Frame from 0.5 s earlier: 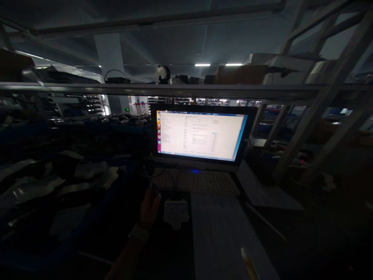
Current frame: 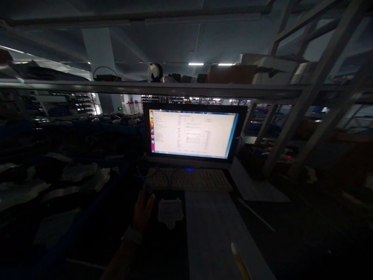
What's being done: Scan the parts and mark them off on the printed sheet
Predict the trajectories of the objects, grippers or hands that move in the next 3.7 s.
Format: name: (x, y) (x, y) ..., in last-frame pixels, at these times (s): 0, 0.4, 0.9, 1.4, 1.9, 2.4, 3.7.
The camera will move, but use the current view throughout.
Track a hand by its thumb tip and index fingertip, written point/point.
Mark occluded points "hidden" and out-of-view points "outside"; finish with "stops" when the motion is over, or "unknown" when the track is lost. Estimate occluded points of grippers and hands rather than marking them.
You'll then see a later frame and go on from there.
yellow and white marker pen: hidden hidden (246, 277) (270, 261) (300, 240) (241, 212) (241, 224)

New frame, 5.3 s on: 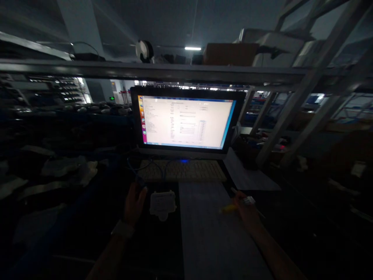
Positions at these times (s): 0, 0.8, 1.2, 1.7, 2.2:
yellow and white marker pen: (236, 205) (235, 202) (238, 196) (226, 202) (225, 202)
right hand: (232, 197)/(237, 203) (232, 197)/(237, 202) (235, 189)/(231, 195) (211, 200)/(217, 205) (211, 203)/(217, 207)

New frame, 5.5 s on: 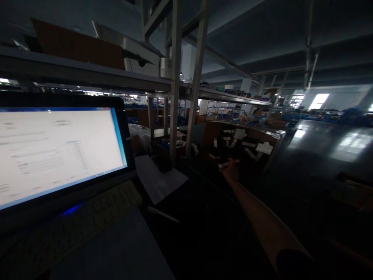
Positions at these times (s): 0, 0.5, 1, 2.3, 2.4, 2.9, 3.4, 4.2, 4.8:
yellow and white marker pen: (226, 164) (199, 186) (122, 250) (173, 196) (173, 196) (175, 199) stops

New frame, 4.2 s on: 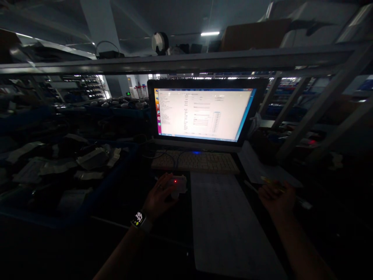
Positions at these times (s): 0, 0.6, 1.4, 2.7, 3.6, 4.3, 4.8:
blue cable with connector: (154, 173) (154, 173) (154, 173) hidden hidden (149, 169) (147, 170)
left hand: (175, 196)/(177, 186) (175, 196)/(177, 186) (175, 196)/(177, 186) (174, 195)/(177, 186) (169, 188)/(167, 177) (149, 171)/(149, 166) (155, 177)/(145, 169)

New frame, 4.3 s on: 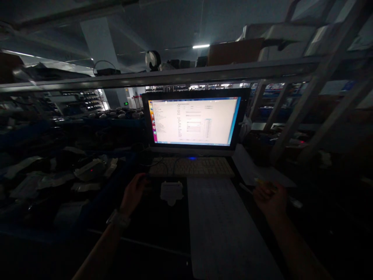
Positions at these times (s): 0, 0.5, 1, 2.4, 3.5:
yellow and white marker pen: (277, 191) (277, 193) (276, 192) (315, 216) (310, 217)
blue cable with connector: (146, 177) (144, 178) (165, 177) stops
left hand: (146, 179)/(146, 174) (151, 185)/(141, 178) (164, 185)/(164, 179) (162, 192)/(162, 185) (164, 191)/(163, 184)
right hand: (272, 181)/(270, 186) (271, 179)/(270, 187) (272, 180)/(270, 186) (295, 207)/(301, 197) (295, 213)/(293, 200)

